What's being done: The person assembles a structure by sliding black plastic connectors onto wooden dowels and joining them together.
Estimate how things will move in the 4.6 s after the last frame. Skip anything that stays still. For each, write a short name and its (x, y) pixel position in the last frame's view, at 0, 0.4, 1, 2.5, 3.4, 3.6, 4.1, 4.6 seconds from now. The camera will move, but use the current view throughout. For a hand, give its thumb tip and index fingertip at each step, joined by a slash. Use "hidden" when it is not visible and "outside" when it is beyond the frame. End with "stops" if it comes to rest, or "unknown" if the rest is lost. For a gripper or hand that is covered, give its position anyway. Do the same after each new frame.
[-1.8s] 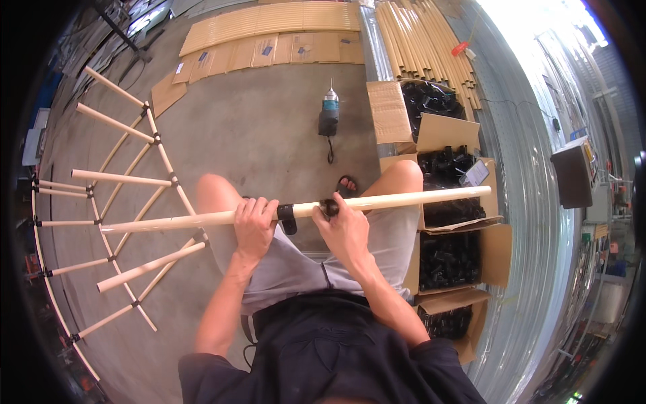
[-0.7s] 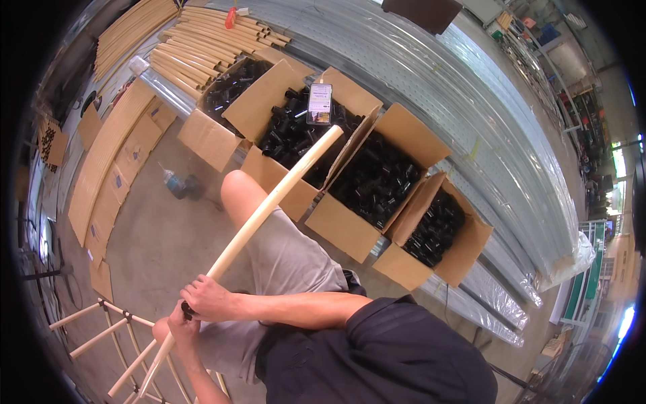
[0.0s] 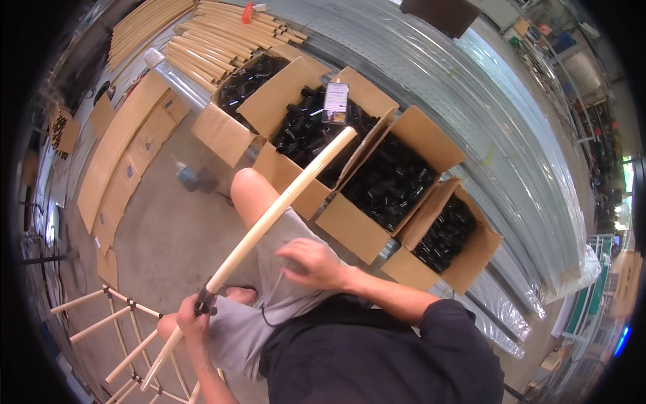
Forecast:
long wooden dowel: (217, 281) (216, 285) (226, 297) (231, 298) (231, 298) (231, 298) (231, 298) (220, 302)
short black plastic connector: (200, 306) (195, 313) (202, 329) stops
long black T connector: (206, 299) (202, 308) (210, 324) (213, 316) stops
short black plastic connector: hidden hidden hidden (335, 238) (336, 235) (344, 230) (366, 197) (375, 171)
left hand: (210, 302)/(200, 298) (208, 311)/(202, 305) (221, 324)/(210, 320) (336, 257)/(322, 227) (335, 248)/(325, 220) (339, 239)/(334, 211) (358, 187)/(359, 172) (374, 151)/(361, 150)
right hand: (284, 269)/(278, 255) (365, 251)/(365, 248) (386, 219)/(385, 216) (347, 256)/(335, 242) (346, 255)/(334, 225) (350, 251)/(340, 222) (371, 205)/(360, 189) (382, 165)/(370, 160)

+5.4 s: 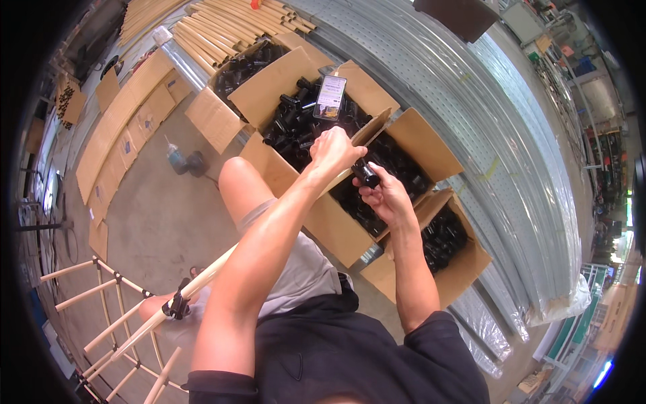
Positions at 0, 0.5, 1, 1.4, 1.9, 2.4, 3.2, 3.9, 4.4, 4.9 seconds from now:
long wooden dowel: (197, 283) (200, 285) (217, 275) (224, 269) (220, 270) (207, 279) (204, 279) (213, 268) (201, 268) (202, 266)
short black plastic connector: (365, 174) (364, 175) (396, 170) (395, 170) (398, 166) (376, 176) (367, 176) (295, 215) (287, 213) (285, 213)
left hand: (363, 148)/(342, 155) (355, 158)/(349, 162) (384, 154)/(377, 158) (385, 151)/(376, 153) (383, 158)/(375, 161) (364, 157)/(359, 164) (274, 232)/(270, 205) (271, 232)/(274, 201) (279, 215)/(279, 193) (278, 212)/(279, 193)
right hand: (373, 162)/(360, 168) (373, 163)/(361, 171) (407, 160)/(392, 163) (398, 156)/(386, 156) (382, 171)/(387, 162) (367, 184)/(376, 172) (361, 183)/(368, 159) (291, 226)/(309, 182) (281, 224)/(305, 179) (278, 221)/(301, 180)

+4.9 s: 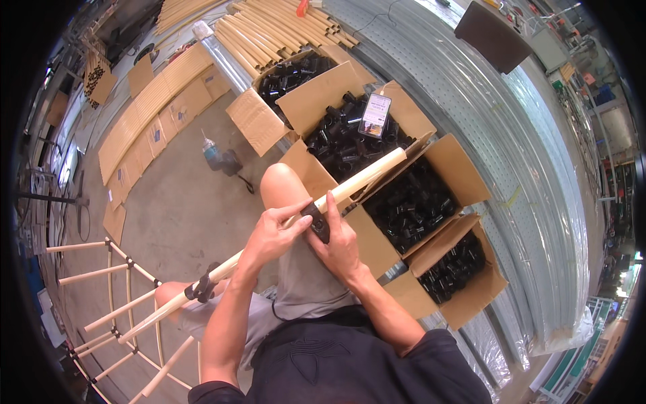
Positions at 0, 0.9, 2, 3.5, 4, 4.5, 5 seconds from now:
short black plastic connector: (317, 221) (320, 222) (313, 218) (310, 205) (301, 211) (298, 212) (308, 218)
left hand: (311, 220)/(312, 202) (315, 223)/(312, 206) (311, 222)/(309, 215) (316, 215)/(311, 197) (306, 218)/(300, 201) (305, 222)/(300, 203) (311, 229)/(305, 208)
right hand: (309, 229)/(335, 190) (313, 230)/(334, 194) (306, 226)/(328, 192) (320, 211)/(308, 221) (314, 212)/(301, 220) (314, 213)/(302, 220) (318, 220)/(306, 227)

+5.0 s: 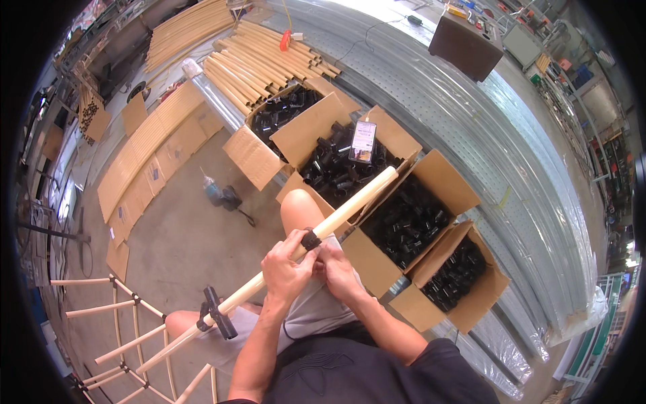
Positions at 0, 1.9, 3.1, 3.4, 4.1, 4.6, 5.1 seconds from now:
long wooden dowel: (237, 299) (242, 301) (246, 302) (246, 302) (247, 287) stops
short black plastic connector: (311, 241) (297, 240) (298, 243) (303, 242) (303, 237) (307, 237) (312, 236)
long black T connector: hidden hidden hidden hidden hidden (433, 300) (415, 299)
left hand: (315, 251)/(307, 232) (308, 248)/(305, 235) (308, 250)/(305, 236) (306, 247)/(302, 232) (312, 223)/(306, 209) (325, 223)/(317, 208) (322, 236)/(318, 211)
right hand: (321, 243)/(310, 250) (310, 243)/(307, 246) (306, 245)/(300, 251) (322, 250)/(314, 260) (416, 298)/(422, 290) (436, 300)/(439, 299) (422, 289)/(428, 295)

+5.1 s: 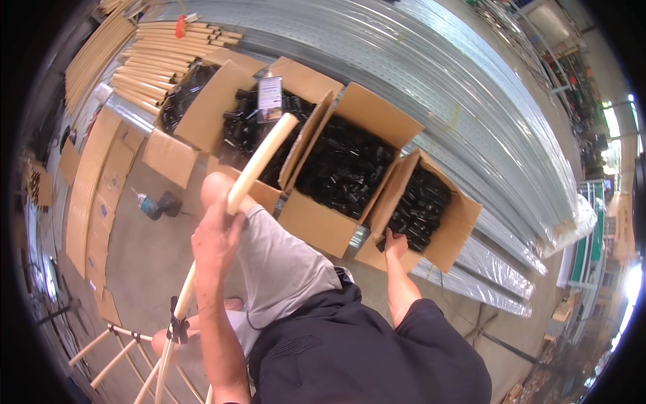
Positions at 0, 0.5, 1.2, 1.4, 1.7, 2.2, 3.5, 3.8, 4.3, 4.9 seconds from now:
long wooden dowel: (185, 299) (182, 301) (193, 300) (192, 301) (193, 300) (194, 300) (197, 303) (188, 301) (192, 293) (221, 251)
short black plastic connector: (229, 222) (230, 221) (238, 224) (239, 225) (243, 223) (243, 223) (251, 219) (240, 216) (239, 199) (273, 173)
long black T connector: (385, 242) (393, 246) (342, 141) (328, 131) (311, 127) (313, 121) (291, 138) (234, 185) (206, 201) (236, 206)
left hand: (239, 217)/(227, 192) (236, 233)/(223, 206) (243, 236)/(235, 210) (245, 238)/(235, 211) (246, 237)/(239, 210) (245, 236)/(238, 209) (252, 235)/(245, 210) (248, 229)/(238, 203) (244, 214)/(235, 186) (256, 193)/(251, 169)
right hand: (388, 230)/(397, 235) (399, 234)/(402, 237) (341, 138)/(348, 133) (331, 131)/(337, 127) (325, 133)/(329, 125) (330, 134)/(332, 121) (320, 152)/(315, 123) (274, 196)/(269, 157) (254, 194)/(245, 160) (274, 182)/(260, 150)

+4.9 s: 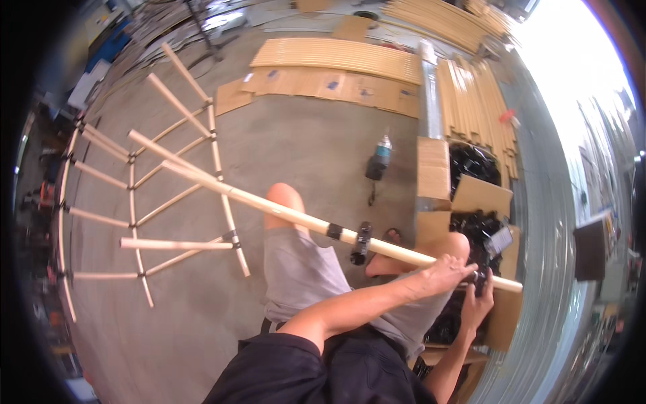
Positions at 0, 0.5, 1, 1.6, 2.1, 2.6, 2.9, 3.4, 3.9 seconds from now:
long wooden dowel: (381, 247) (375, 248) (399, 256) (421, 299) (432, 295) (440, 307) (436, 296) stops
short black plastic connector: (334, 231) (334, 231) (334, 231) (407, 284) stops
long black T connector: (361, 243) (361, 243) (361, 243) (425, 296) stops
short black plastic connector: (470, 277) (463, 280) (458, 283) (468, 329) hidden hidden hidden (495, 318) (495, 318)
long black T connector: (481, 279) (493, 282) (494, 289) (493, 330) hidden hidden hidden (507, 315) (507, 315)
short black plastic connector: hidden hidden hidden hidden hidden hidden (480, 301) (402, 246) (342, 227)
left hand: (457, 272)/(471, 261) (449, 284)/(469, 270) (300, 228)/(304, 213) (366, 281)/(361, 265) (381, 287)/(373, 272) (392, 285)/(381, 269) (381, 289)/(371, 274) (397, 260)/(405, 227) (343, 237)/(344, 214)
right hand: (472, 283)/(488, 265) (463, 287)/(484, 274) (459, 291)/(479, 279) (472, 336)/(488, 325) (457, 295)/(458, 300) (458, 297)/(459, 300) (476, 292)/(477, 295) (415, 255)/(413, 243) (347, 237)/(350, 221)

